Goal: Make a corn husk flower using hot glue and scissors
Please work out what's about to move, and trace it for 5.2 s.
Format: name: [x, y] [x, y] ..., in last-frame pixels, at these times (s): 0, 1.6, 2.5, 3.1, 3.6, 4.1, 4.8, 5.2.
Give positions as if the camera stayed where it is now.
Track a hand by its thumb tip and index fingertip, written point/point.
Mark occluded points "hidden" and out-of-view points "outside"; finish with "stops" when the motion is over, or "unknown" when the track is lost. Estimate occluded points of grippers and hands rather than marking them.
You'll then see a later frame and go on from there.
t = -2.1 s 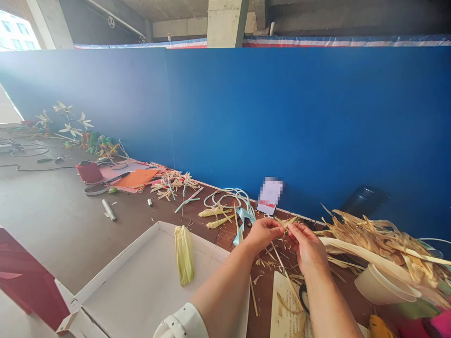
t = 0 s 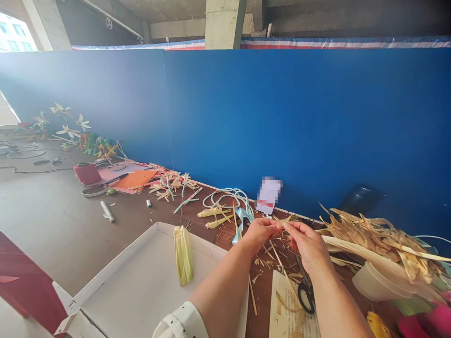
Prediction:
yellow hot glue gun: [378, 327] [378, 327] [378, 327] [378, 327] hidden hidden [295, 233] [293, 234]
small partly made corn husk flower: [284, 222] [282, 225] [285, 225] [283, 226] [282, 225] [277, 221] [270, 209] [269, 209]
left hand: [284, 225]/[283, 230] [283, 223]/[278, 228] [285, 227]/[280, 232] [285, 228]/[280, 233] [284, 226]/[279, 232] [278, 220]/[274, 226] [268, 211]/[267, 216] [268, 210]/[267, 215]
right hand: [283, 222]/[286, 224] [353, 209]/[357, 217] unknown

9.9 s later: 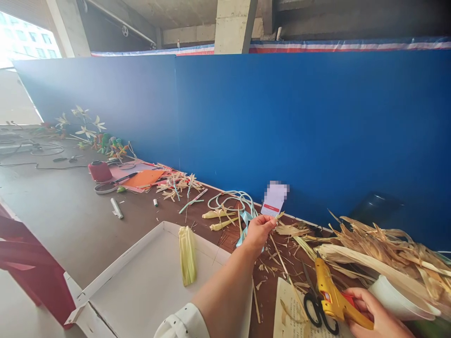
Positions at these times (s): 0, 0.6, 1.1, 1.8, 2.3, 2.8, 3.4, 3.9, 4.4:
small partly made corn husk flower: [279, 217] [280, 217] [281, 219] [289, 228] stops
left hand: [278, 219]/[276, 224] [280, 220]/[277, 225] [282, 222]/[278, 226] [288, 229]/[285, 233] [289, 232]/[287, 235] [290, 232]/[287, 235] [291, 233]/[288, 235] [290, 232]/[287, 235] [290, 230]/[285, 232]

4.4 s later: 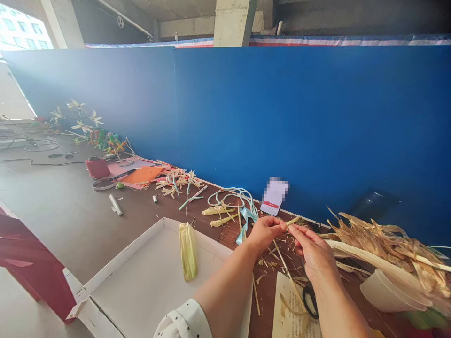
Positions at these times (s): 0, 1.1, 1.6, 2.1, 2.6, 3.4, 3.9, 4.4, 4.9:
right hand: [290, 226]/[291, 225] [291, 224]/[291, 226] [290, 225]/[291, 226] [290, 224]/[292, 224] [291, 224]/[292, 224] [289, 223]/[294, 220] [291, 224]/[301, 214] stops

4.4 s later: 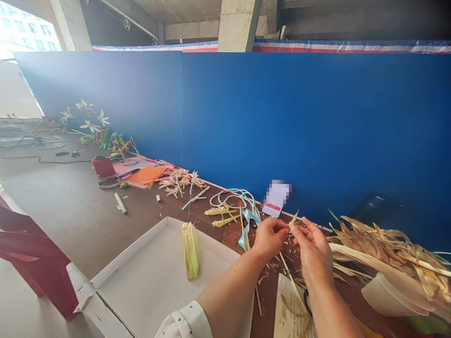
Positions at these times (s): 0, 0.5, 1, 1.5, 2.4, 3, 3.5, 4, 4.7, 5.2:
small partly made corn husk flower: [293, 222] [294, 223] [294, 222] [290, 223] [296, 243] [281, 226] [293, 243] [292, 228] [290, 226] [289, 225]
left hand: [288, 229]/[287, 229] [290, 232]/[290, 231] [294, 227]/[286, 225] [289, 224]/[289, 223] [293, 249]/[297, 249] [280, 227]/[282, 227] [289, 247]/[294, 248] [291, 232]/[288, 235] [291, 230]/[287, 234] [289, 229]/[286, 231]
right hand: [292, 224]/[302, 217] [293, 225]/[303, 217] [294, 226]/[303, 217] [296, 226]/[302, 218] [322, 246]/[300, 237] [298, 242]/[284, 232] [314, 245]/[296, 238] [294, 234]/[292, 228] [290, 231]/[289, 228] [293, 229]/[299, 219]

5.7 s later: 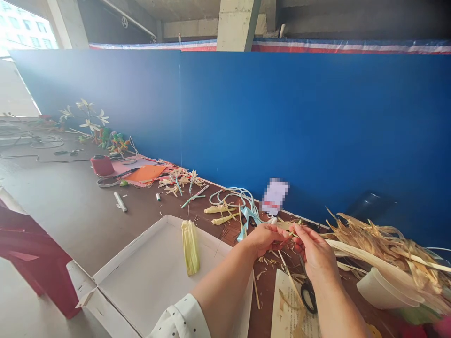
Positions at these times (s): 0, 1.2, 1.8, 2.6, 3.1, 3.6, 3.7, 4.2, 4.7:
small partly made corn husk flower: [291, 233] [292, 231] [276, 216] [278, 216] [279, 218] [279, 218] [279, 218] [278, 219] [281, 220]
small corn husk petal: [283, 296] [283, 296] [283, 296] [283, 296] [283, 303] [279, 294] [281, 283] [289, 236] [288, 225]
left hand: [293, 235]/[288, 237] [295, 240]/[291, 241] [278, 218]/[275, 222] [280, 219]/[277, 223] [281, 222]/[277, 224] [281, 222]/[277, 225] [281, 222]/[277, 225] [280, 221]/[277, 225] [281, 221]/[280, 223]
right hand: [294, 224]/[294, 224] [293, 227]/[295, 228] [285, 247]/[284, 251] [295, 291]/[294, 299] [302, 309]/[285, 302] [285, 296]/[286, 298] [284, 279]/[287, 284] [293, 233]/[294, 235] [291, 228]/[294, 226]

